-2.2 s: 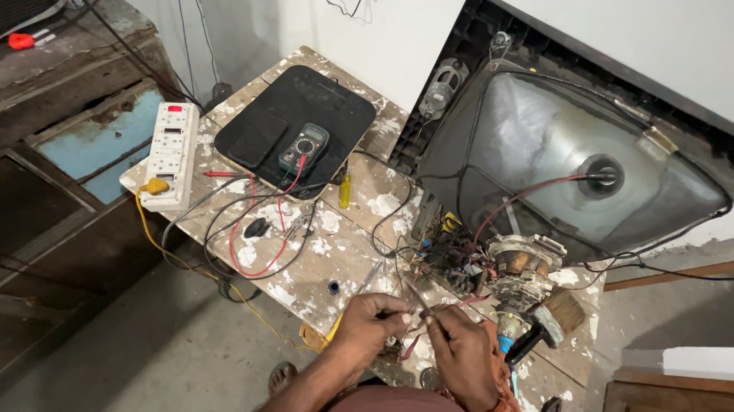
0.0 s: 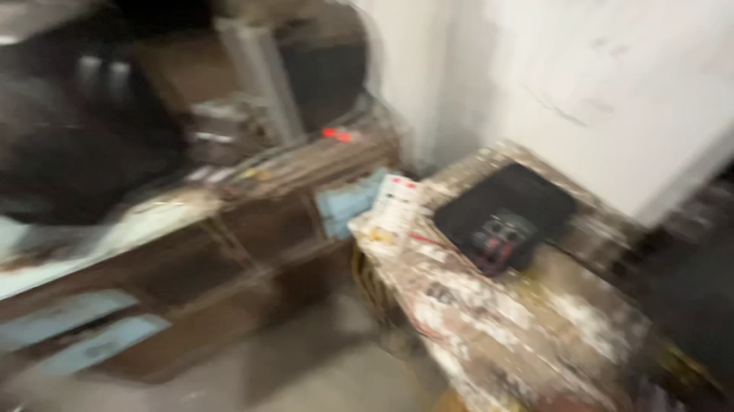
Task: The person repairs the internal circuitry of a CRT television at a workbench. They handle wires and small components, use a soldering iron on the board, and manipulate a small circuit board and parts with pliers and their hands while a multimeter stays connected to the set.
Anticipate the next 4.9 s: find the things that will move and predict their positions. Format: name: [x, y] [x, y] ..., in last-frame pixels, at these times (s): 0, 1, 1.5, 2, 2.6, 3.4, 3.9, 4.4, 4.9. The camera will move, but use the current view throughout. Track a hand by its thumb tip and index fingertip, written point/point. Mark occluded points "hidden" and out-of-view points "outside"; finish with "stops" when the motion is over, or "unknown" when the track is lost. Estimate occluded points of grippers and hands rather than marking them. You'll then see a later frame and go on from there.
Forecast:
left hand: [580, 411]/[593, 410] outside outside outside outside outside outside outside outside
right hand: [587, 368]/[586, 364] outside outside outside outside outside outside outside outside

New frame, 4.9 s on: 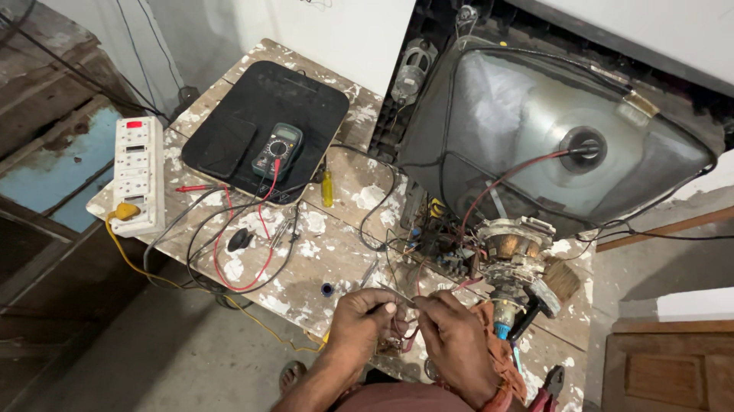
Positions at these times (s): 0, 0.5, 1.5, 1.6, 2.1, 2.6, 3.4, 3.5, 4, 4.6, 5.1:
blue-handled knife: [413, 303] [415, 293] [423, 296] [421, 300] [428, 303] [425, 305] [431, 300] [425, 304] [426, 303] [455, 286] [467, 306]
thin red wire: [417, 280] [417, 280] [406, 266] [406, 267] [409, 270] [408, 272] [412, 269] [411, 270] [408, 271] [409, 276] [408, 282]
left hand: [394, 306]/[402, 302] [395, 302]/[403, 299] [407, 309]/[409, 299] [411, 311]/[411, 300] [413, 317]/[415, 306] [413, 317]/[414, 306] [415, 314]/[416, 304] [415, 315]/[417, 307] [413, 314]/[415, 308] [419, 318]/[415, 311] [430, 334]/[429, 323]
right hand: [422, 312]/[419, 300] [427, 308]/[421, 293] [433, 311]/[430, 296] [435, 314]/[432, 299] [441, 318]/[440, 302] [438, 319]/[435, 304] [437, 317]/[434, 301] [436, 317]/[433, 301] [437, 317]/[434, 302] [447, 312]/[442, 304] [447, 319]/[445, 328]

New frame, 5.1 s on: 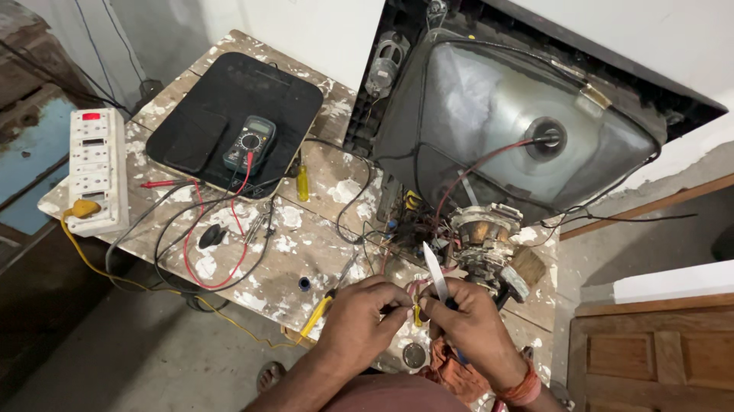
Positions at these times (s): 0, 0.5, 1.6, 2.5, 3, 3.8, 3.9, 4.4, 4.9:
blue-handled knife: [440, 286] [441, 297] [458, 262] [472, 270] [472, 276] [444, 276] [437, 276] [421, 278] [428, 274]
thin red wire: [384, 262] [393, 263] [405, 251] [431, 268] [435, 278] [398, 249] [399, 249] [392, 248] [392, 245]
left hand: [406, 313]/[405, 303] [406, 302]/[406, 295] [418, 286]/[417, 273] [421, 277]/[414, 280] [427, 294]/[418, 288] [406, 276]/[409, 269] [406, 277]/[408, 272] [400, 280]/[408, 282] [394, 271]/[405, 268]
right hand: [422, 300]/[420, 308] [432, 304]/[437, 296] [440, 275]/[439, 277] [453, 270]/[441, 269] [451, 282]/[447, 292] [448, 296]/[448, 286] [442, 296]/[443, 286] [432, 294]/[431, 282] [436, 293]/[435, 284]

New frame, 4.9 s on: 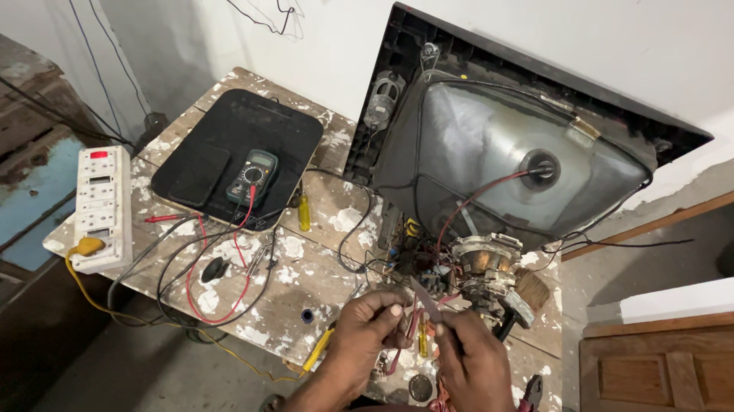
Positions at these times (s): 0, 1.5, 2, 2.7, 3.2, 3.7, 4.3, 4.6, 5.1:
blue-handled knife: [434, 312] [494, 408] stops
small round flux tin: [421, 388] [414, 375] [434, 332] [430, 323] [427, 327] [425, 330] [423, 334] [422, 339] [424, 345]
thin red wire: [396, 280] [397, 305] [411, 285] [409, 276] [409, 279] [408, 280] [397, 278] [395, 272] [397, 283]
left hand: [399, 308]/[410, 304] [397, 351]/[399, 343] [415, 328]/[416, 323] [411, 314]/[412, 311] [412, 312]/[414, 315] [407, 319]/[408, 318] [403, 317]/[400, 315] [405, 325]/[400, 322] [404, 335]/[402, 332]
right hand: [442, 330]/[441, 320] [407, 399]/[424, 358] [422, 348]/[444, 309] [420, 341]/[439, 301] [419, 346]/[437, 305] [416, 349]/[435, 308] [417, 353]/[434, 311] [417, 356]/[434, 314] [419, 364]/[436, 322]

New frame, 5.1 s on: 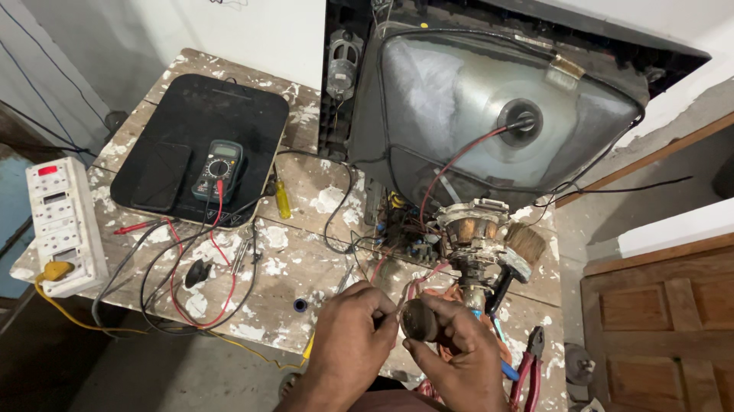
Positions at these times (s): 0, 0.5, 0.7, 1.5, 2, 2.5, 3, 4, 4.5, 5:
small round flux tin: [417, 319] [427, 314] [423, 312] [430, 353] stops
yellow-handled soldering iron: [310, 346] [310, 346] [310, 346] [310, 346] [310, 346] [284, 345] [298, 359] [293, 331] [284, 332] [284, 334]
thin red wire: [377, 267] [381, 270] [378, 268] [356, 267] [337, 272] [307, 270] [301, 261] stops
left hand: [390, 320]/[388, 317] [391, 323]/[393, 318] [391, 328]/[390, 323] [326, 284]/[325, 280] [301, 280]/[299, 275] [270, 276]/[270, 272] [263, 266]/[264, 261] [264, 262]/[262, 258] [264, 267]/[262, 262] [264, 268]/[262, 263]
right hand: [411, 343]/[424, 299] [421, 339]/[434, 298] [422, 337]/[431, 297] [428, 369]/[432, 343] [321, 340]/[340, 329] [312, 351]/[329, 329] [349, 369]/[345, 345] [342, 351]/[338, 330] stops

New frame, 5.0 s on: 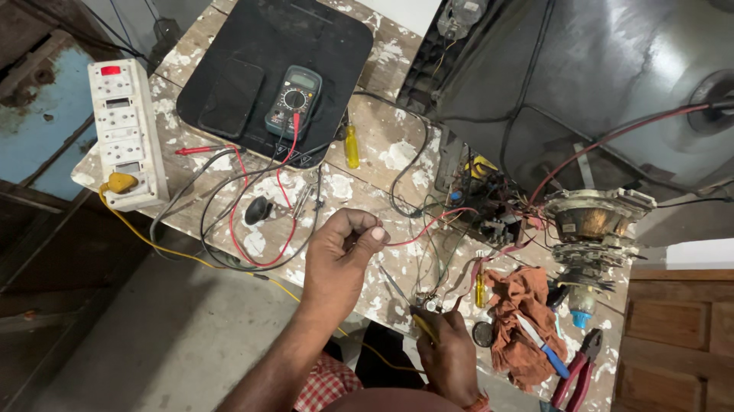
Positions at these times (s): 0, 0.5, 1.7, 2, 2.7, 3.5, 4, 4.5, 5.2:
yellow-handled soldering iron: [420, 320] [422, 320] [480, 358] [481, 357] [482, 356] [482, 358] [485, 362] stops
thin red wire: [427, 228] [428, 227] [476, 244] [482, 245] [484, 244] [482, 245] [484, 252] [486, 258] [493, 263]
left hand: [381, 234]/[377, 227] [383, 234]/[379, 227] [468, 289]/[472, 281] [481, 293]/[479, 284] [484, 293]/[480, 284] [480, 296]/[479, 286] [481, 301]/[481, 290] [484, 307]/[485, 294] [488, 312]/[487, 299]
right hand: [425, 334]/[421, 309] [425, 333]/[419, 308] [493, 380]/[483, 357] [495, 374]/[484, 354] [495, 372]/[485, 353] [491, 369]/[481, 350] [497, 375]/[486, 355] [499, 379]/[489, 359] [503, 384]/[492, 362]

